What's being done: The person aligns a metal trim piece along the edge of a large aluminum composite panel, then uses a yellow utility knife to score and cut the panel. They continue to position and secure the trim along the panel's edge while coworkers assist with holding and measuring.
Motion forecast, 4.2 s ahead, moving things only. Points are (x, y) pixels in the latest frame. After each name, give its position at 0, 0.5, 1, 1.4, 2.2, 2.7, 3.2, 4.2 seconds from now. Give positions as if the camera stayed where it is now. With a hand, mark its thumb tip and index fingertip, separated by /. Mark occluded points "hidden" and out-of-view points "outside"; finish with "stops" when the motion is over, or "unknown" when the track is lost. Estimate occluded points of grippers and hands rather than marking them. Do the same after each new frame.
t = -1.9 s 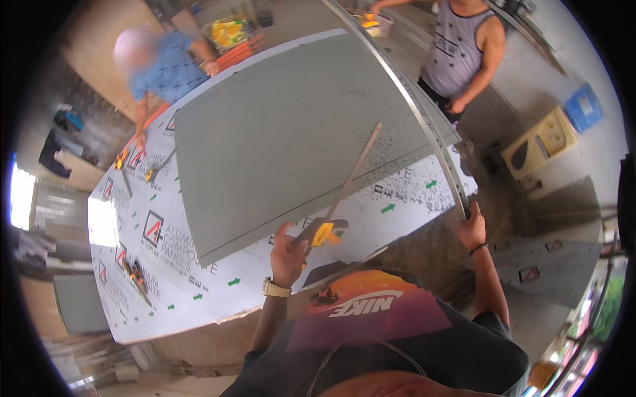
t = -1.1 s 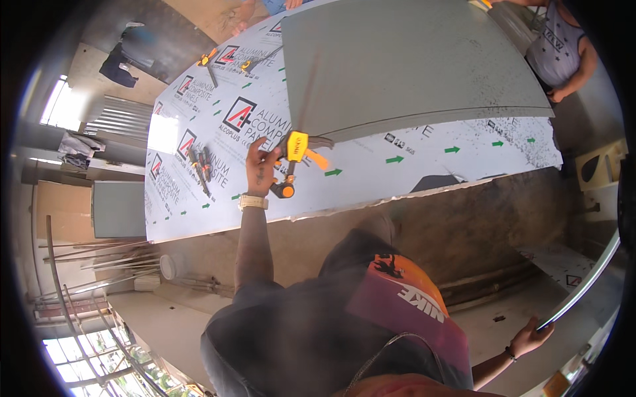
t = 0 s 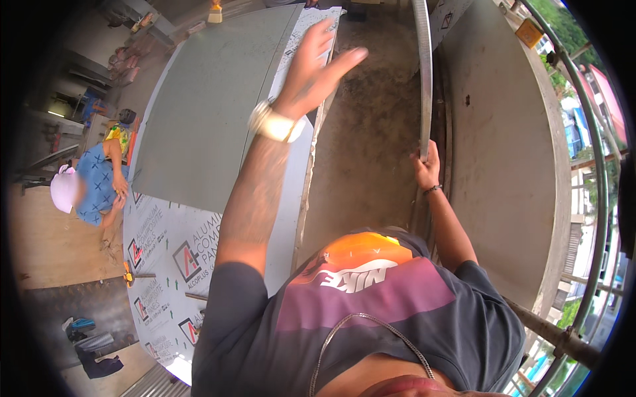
long silver metal channel: (425, 65) (415, 105) (446, 104) (432, 112) (444, 129) (441, 121) (385, 129) (220, 378)
left hand: (355, 58)/(325, 24) (423, 83)/(405, 65) (439, 131)/(406, 92) (388, 158)/(362, 135) (360, 190)/(353, 178) (381, 195)/(371, 179) (367, 219)/(326, 203) (251, 379)/(234, 388)
right hand: (414, 155)/(419, 142) (435, 167)/(442, 155) (473, 21)/(459, 10) (406, 117)/(413, 116) (415, 143)/(424, 137) (413, 139)/(415, 138) (383, 67)/(370, 89) (395, 213)/(394, 215)

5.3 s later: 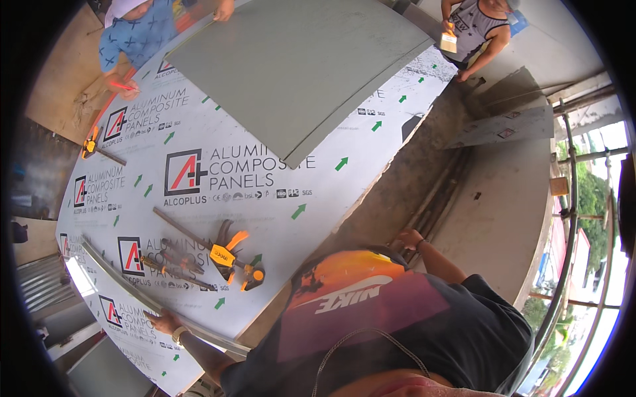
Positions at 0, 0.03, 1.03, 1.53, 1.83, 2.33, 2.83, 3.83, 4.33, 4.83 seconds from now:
long silver metal channel: (149, 303) (148, 304) (175, 316) stops
left hand: (160, 311)/(143, 311) (159, 311)/(143, 312) (291, 186)/(277, 179) (292, 173)/(277, 166) (295, 172)/(278, 166) (295, 172)/(279, 166) (295, 172)/(279, 166) (293, 173)/(278, 167) (287, 180)/(283, 178) (349, 208)/(345, 201)
right hand: (398, 242)/(396, 236) (399, 243)/(397, 236) (354, 119)/(350, 114) (331, 134)/(325, 120) stops

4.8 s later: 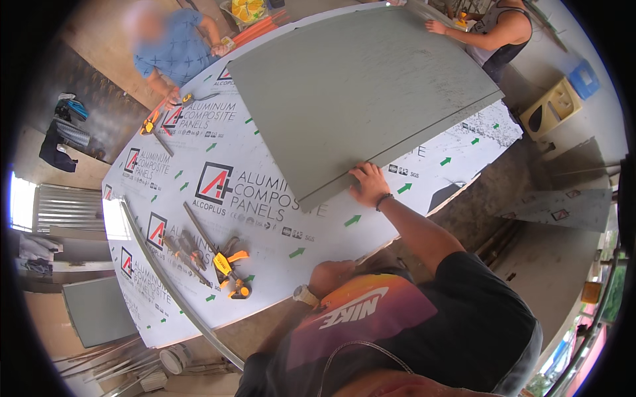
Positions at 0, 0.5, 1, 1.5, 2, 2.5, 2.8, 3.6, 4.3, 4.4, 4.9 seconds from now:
left hand: (346, 267)/(346, 259) (298, 248)/(296, 243) (305, 262)/(299, 253) (307, 261)/(299, 253) (307, 261)/(299, 253) (307, 262)/(299, 254) (307, 262)/(299, 254) (307, 262)/(299, 253) (302, 263)/(293, 254) (295, 257)/(285, 250) (287, 178)/(268, 186)
right hand: (354, 188)/(352, 172) (355, 186)/(353, 171) (356, 186)/(354, 170) (357, 187)/(354, 171) (356, 187)/(355, 171) (356, 187)/(354, 171) (356, 187)/(355, 172) (357, 188)/(354, 171) (504, 102)/(518, 110) (517, 103)/(530, 111) (504, 83)/(513, 85)

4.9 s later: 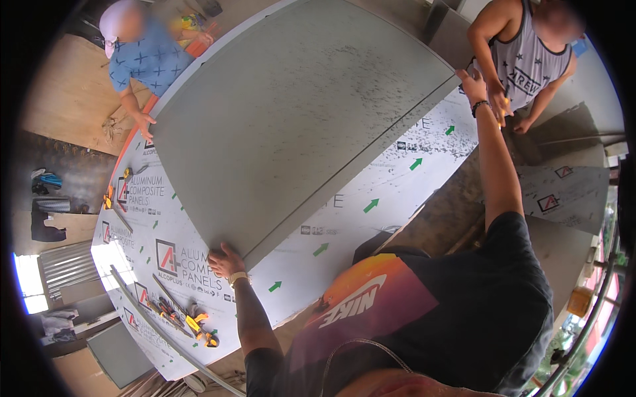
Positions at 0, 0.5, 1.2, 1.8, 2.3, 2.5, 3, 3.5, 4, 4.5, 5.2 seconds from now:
yellow-handled paint brush: (505, 105) (505, 105) (481, 166) (267, 278) (310, 240) (384, 172) (451, 124) (510, 116) (476, 106) (435, 113) (421, 98)
right hand: (458, 70)/(472, 68) (472, 109)/(504, 107) (502, 138)/(515, 149) (273, 279)/(263, 268) (318, 239)/(317, 231) (393, 173)/(394, 167) (457, 130)/(455, 125) (511, 118)/(511, 115) (477, 103)/(480, 103) (439, 111)/(433, 113) (425, 99)/(427, 96)

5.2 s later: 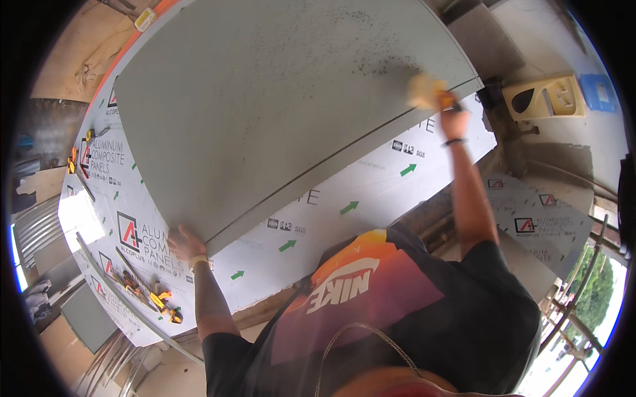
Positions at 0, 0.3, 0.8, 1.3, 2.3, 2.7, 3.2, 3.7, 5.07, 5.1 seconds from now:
yellow-handled paint brush: (433, 95) (366, 125) (324, 148) (395, 119) (269, 165) (214, 176) (409, 41) (466, 40) (289, 54) (313, 35)
left hand: (181, 226)/(169, 231) (181, 224)/(169, 232) (181, 225)/(169, 232) (184, 224)/(171, 230) (182, 231)/(172, 231) (177, 236)/(174, 232) (188, 217)/(173, 224) (196, 190)/(180, 200) (193, 196)/(180, 205) (193, 196)/(180, 204)
right hand: (438, 98)/(440, 95) (382, 141)/(383, 127) (352, 165)/(340, 151) (405, 135)/(395, 125) (284, 174)/(276, 165) (216, 176)/(219, 170) (406, 42)/(406, 36) (461, 37)/(466, 39) (302, 53)/(300, 51) (324, 31)/(321, 33)

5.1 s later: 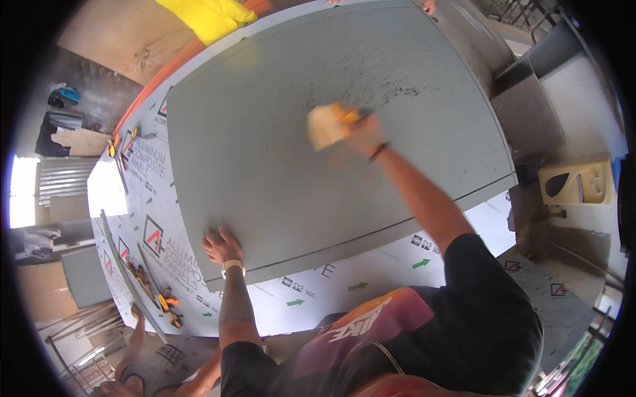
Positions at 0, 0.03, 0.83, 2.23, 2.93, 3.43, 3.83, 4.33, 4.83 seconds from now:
yellow-handled paint brush: (338, 121) (364, 105) (534, 157) (520, 173) (533, 168) (520, 175) (519, 163) (535, 174) (458, 124)
right hand: (350, 124)/(349, 120) (376, 105)/(372, 103) (531, 162)/(535, 159) (524, 170)/(526, 164) (531, 171)/(531, 166) (524, 180)/(523, 173) (524, 161)/(524, 155) (534, 178)/(538, 173) (460, 136)/(459, 123)

